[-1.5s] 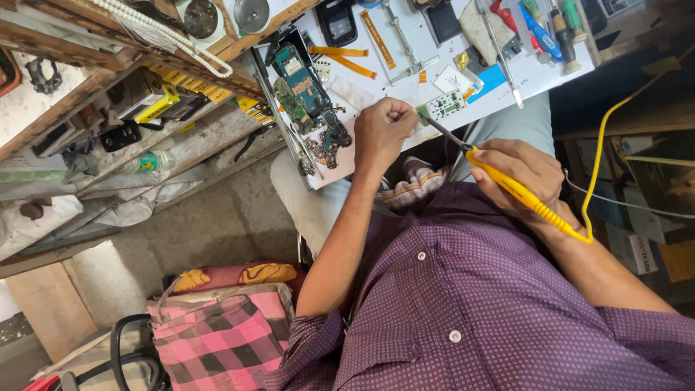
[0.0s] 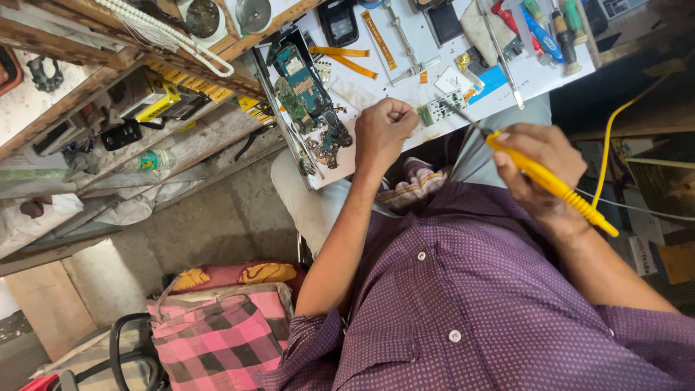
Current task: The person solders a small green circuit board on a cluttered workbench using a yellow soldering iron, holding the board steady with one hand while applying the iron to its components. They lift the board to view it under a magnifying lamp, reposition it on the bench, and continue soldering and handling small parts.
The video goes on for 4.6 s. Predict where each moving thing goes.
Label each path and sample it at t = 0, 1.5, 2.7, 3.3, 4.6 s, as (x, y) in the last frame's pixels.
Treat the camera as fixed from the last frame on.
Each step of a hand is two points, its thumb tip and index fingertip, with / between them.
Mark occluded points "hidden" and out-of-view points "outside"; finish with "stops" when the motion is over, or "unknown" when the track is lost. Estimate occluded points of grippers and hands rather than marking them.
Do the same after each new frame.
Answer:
yellow soldering iron: (529, 166) (457, 68) (379, 11) (373, 11) (437, 67)
blue solder wire spool: (369, 2) (369, 2) hidden (348, 8) (344, 10)
right hand: (493, 150)/(502, 136) (419, 70)/(433, 34) (366, 4)/outside (362, 11)/outside (431, 75)/(412, 51)

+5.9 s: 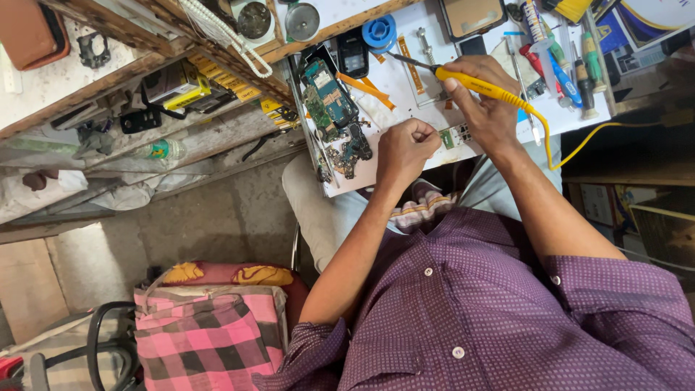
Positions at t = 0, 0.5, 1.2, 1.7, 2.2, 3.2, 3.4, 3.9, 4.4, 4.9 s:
yellow soldering iron: (474, 84) (473, 84) (520, 81) (611, 131) (597, 133) (540, 199) (538, 198) stops
right hand: (447, 80)/(450, 67) (445, 82)/(447, 67) (506, 81)/(504, 69) (611, 122)/(595, 118) (614, 126)/(594, 124) (504, 180)/(517, 175) stops

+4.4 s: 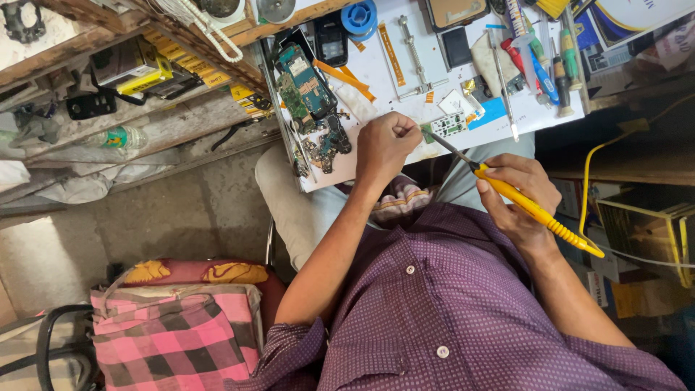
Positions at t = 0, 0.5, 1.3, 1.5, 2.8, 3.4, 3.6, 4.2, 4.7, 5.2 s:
yellow soldering iron: (511, 193) (511, 193) (513, 193) (510, 192) (533, 190) (535, 190) (537, 190) (548, 187) (541, 174) (535, 170)
left hand: (417, 131)/(414, 131) (417, 132)/(414, 132) (417, 132)/(413, 133) (417, 131)/(414, 132) (412, 127)/(412, 131) (407, 132)/(406, 133) (406, 136)/(406, 132) (409, 150)/(402, 134) (419, 145)/(413, 130) (421, 141)/(417, 134)
right hand: (477, 176)/(491, 171) (477, 175)/(491, 170) (478, 176)/(491, 171) (477, 174)/(489, 169) (498, 168)/(515, 166) (501, 168)/(517, 165) (501, 169)/(519, 165) (507, 171)/(525, 165) (496, 158)/(517, 151) (490, 156)/(510, 149)

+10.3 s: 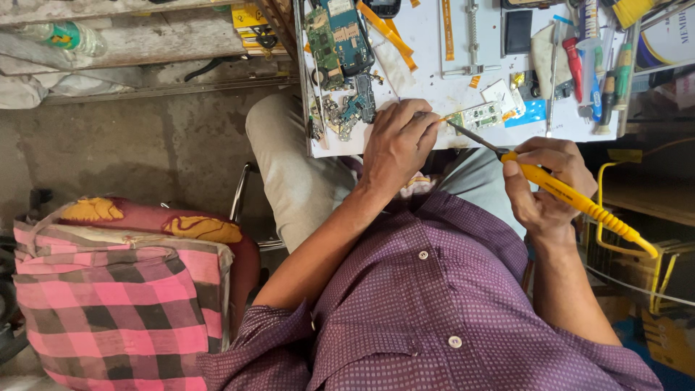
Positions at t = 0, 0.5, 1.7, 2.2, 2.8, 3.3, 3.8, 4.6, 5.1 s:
yellow soldering iron: (547, 180) (549, 181) (642, 187) (658, 193) (653, 200) (649, 206) (637, 207) (530, 224) (516, 221)
small green and white circuit board: (477, 116) (477, 117) (471, 118) (476, 111) (438, 123) (430, 107) (399, 114) (430, 115) (430, 117)
tiny orange flex cable: (444, 117) (444, 118) (435, 120) (431, 101) (426, 78) (421, 77) (419, 82) (463, 111) (464, 117)
left hand: (437, 126)/(434, 118) (436, 127)/(434, 117) (439, 133)/(432, 107) (475, 132)/(468, 98) (416, 121)/(443, 103) (451, 120)/(405, 109) (405, 124)/(380, 112) (418, 132)/(418, 104) (417, 134)/(421, 105)
right hand: (504, 158)/(528, 153) (505, 159)/(529, 155) (615, 159)/(633, 166) (641, 165)/(648, 172) (638, 172)/(646, 179) (634, 177)/(644, 186) (618, 181)/(632, 190) (504, 194)/(519, 191) (490, 195)/(504, 190)

